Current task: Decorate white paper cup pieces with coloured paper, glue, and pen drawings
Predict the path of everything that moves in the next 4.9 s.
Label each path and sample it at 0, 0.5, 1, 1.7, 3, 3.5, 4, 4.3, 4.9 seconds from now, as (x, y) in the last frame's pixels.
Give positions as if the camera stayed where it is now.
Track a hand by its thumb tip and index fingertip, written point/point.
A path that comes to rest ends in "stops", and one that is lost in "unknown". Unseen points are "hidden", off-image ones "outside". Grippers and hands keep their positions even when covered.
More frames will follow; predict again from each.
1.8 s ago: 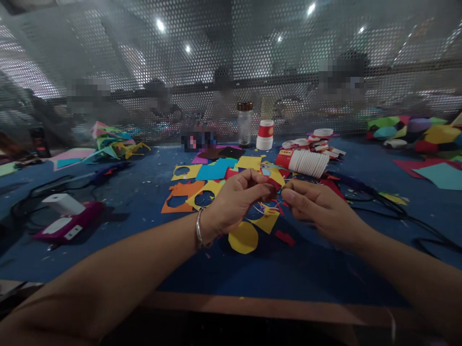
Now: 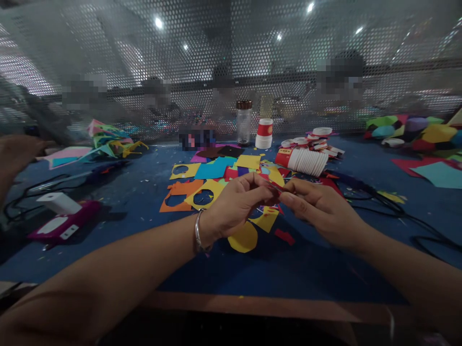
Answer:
left hand: (282, 192)/(265, 189) (280, 189)/(266, 188) (276, 184)/(263, 183) (282, 189)/(268, 188) (284, 195)/(271, 193) (282, 192)/(272, 191) (280, 187)/(271, 190) (285, 191)/(272, 191) (283, 189)/(269, 193)
right hand: (277, 193)/(292, 211) (277, 191)/(285, 208) (276, 190)/(284, 205) (275, 193)/(285, 207) (278, 193)/(291, 210) (276, 193)/(289, 209) (274, 194)/(283, 206) (273, 193)/(287, 207) (274, 194)/(290, 210)

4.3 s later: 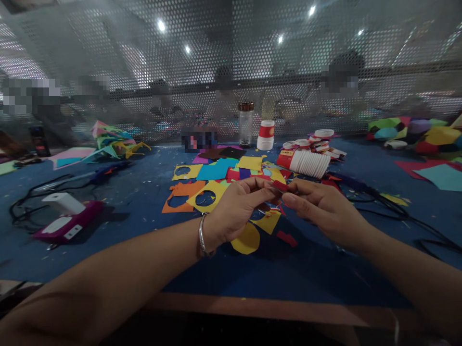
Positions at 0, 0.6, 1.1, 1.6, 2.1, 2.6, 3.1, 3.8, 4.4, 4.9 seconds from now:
dark-handled scissors: (285, 191) (286, 192) (286, 190) (297, 187) (297, 187) (297, 188) (314, 168) (312, 177) stops
red paper strip: (278, 188) (279, 189) (278, 187) (277, 192) (277, 190) (276, 191) (268, 194) (284, 215) hidden hidden
left hand: (288, 193)/(275, 193) (286, 192)/(272, 195) (282, 191)/(272, 192) (279, 194)/(271, 198) (285, 195)/(275, 192) (278, 196)/(271, 193) (268, 207)/(270, 201) (279, 218)/(296, 218) (274, 225)/(298, 221) (287, 241)/(313, 233)
right hand: (276, 195)/(290, 209) (277, 196)/(293, 212) (281, 192)/(290, 208) (276, 196)/(286, 196) (277, 199)/(289, 198) (276, 200)/(286, 200) (290, 178)/(307, 180) (287, 178)/(300, 187) stops

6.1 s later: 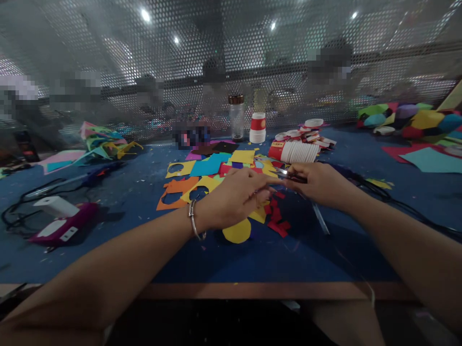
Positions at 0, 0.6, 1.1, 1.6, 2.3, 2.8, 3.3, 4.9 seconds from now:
yellow paper circle: (237, 231) (237, 231) (237, 231) (237, 231) (237, 231) (237, 231) (236, 228) (238, 191)
dark-handled scissors: (291, 176) (292, 188) (336, 158) (336, 191) (322, 193) (321, 192) (331, 204) (331, 204)
blue hot glue gun: (350, 175) (350, 175) (350, 175) (350, 175) (350, 175) (350, 175) (350, 175) (358, 161)
left hand: (268, 195)/(278, 189) (246, 179)/(246, 183) (242, 181)/(244, 182) (231, 180)/(232, 182) (233, 184)/(233, 188) (232, 184)/(231, 188) (236, 217)/(225, 214) (248, 196)/(244, 189)
right hand: (281, 182)/(290, 185) (292, 194)/(294, 194) (321, 168)/(324, 167) (328, 196)/(332, 196) (314, 194)/(321, 196) (315, 194)/(322, 195) (331, 181)/(346, 186) (366, 162)/(372, 166)

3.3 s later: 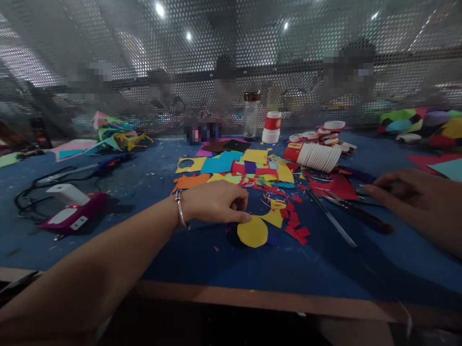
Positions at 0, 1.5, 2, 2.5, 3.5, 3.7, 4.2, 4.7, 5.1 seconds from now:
yellow paper circle: (253, 232) (256, 193) (256, 188) (257, 183) (264, 182) stops
blue hot glue gun: (363, 177) (390, 168) (390, 158) (391, 142) (334, 169) stops
left hand: (252, 220)/(239, 216) (267, 198)/(263, 190) (267, 194)/(261, 185) (262, 189)/(261, 178) (260, 175)/(265, 176) (261, 179)/(265, 176) stops
right hand: (359, 189)/(373, 194) (400, 170)/(405, 175) unknown

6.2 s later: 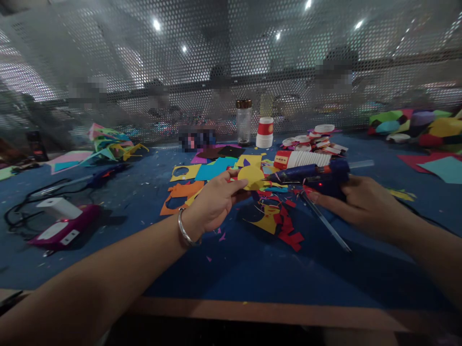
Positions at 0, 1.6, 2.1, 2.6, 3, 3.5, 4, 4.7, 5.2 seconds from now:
yellow paper circle: (250, 178) (249, 175) (247, 173) (251, 179) (253, 181) (253, 182) (254, 184) (266, 203) (271, 208)
blue hot glue gun: (323, 176) (350, 155) (393, 161) (379, 177) (368, 190) stops
small red paper rectangle: hidden hidden hidden hidden hidden hidden (284, 187) (274, 191) (274, 192)
left hand: (250, 180)/(249, 173) (246, 182)/(240, 174) (243, 180)/(241, 172) (248, 185)/(245, 177) (250, 186)/(247, 178) (250, 186)/(248, 178) (254, 189)/(248, 177) (271, 212)/(262, 192) (277, 213)/(261, 197)
right hand: (307, 192)/(341, 213) (331, 165)/(348, 176) (376, 171)/(386, 180) unknown

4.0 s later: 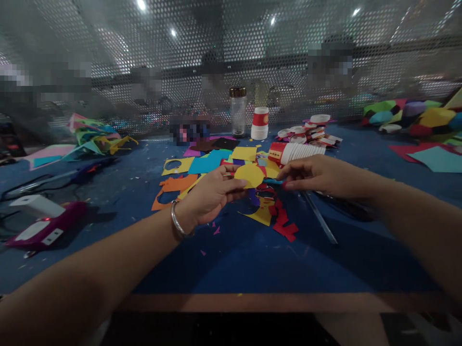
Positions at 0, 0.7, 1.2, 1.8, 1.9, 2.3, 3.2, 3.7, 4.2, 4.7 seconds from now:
yellow paper circle: (249, 176) (262, 195) (266, 201) (255, 187) (250, 183) (246, 178) (249, 179) (254, 179) (254, 179) (257, 186)
small red paper rectangle: (280, 179) (270, 182) (269, 184) (257, 173) (251, 168) (247, 164) (249, 166) (251, 163) (251, 161) (258, 170)
small red paper rectangle: hidden hidden hidden hidden hidden hidden (274, 196) (273, 183) (278, 179) (274, 188)
left hand: (249, 182)/(243, 170) (267, 204)/(258, 184) (273, 205)/(257, 190) (262, 191)/(248, 177) (256, 186)/(244, 173) (256, 181)/(244, 170) (254, 181)/(246, 172) (258, 181)/(252, 170) (260, 181)/(248, 169) (263, 191)/(250, 174)
right hand: (282, 190)/(277, 185) (266, 185)/(272, 182) (261, 188)/(271, 185) (270, 177)/(275, 178) (273, 178)/(277, 179) (278, 211)/(273, 210) (272, 197)/(271, 197) (265, 191)/(271, 178) (273, 181)/(280, 177) (266, 192)/(275, 186)

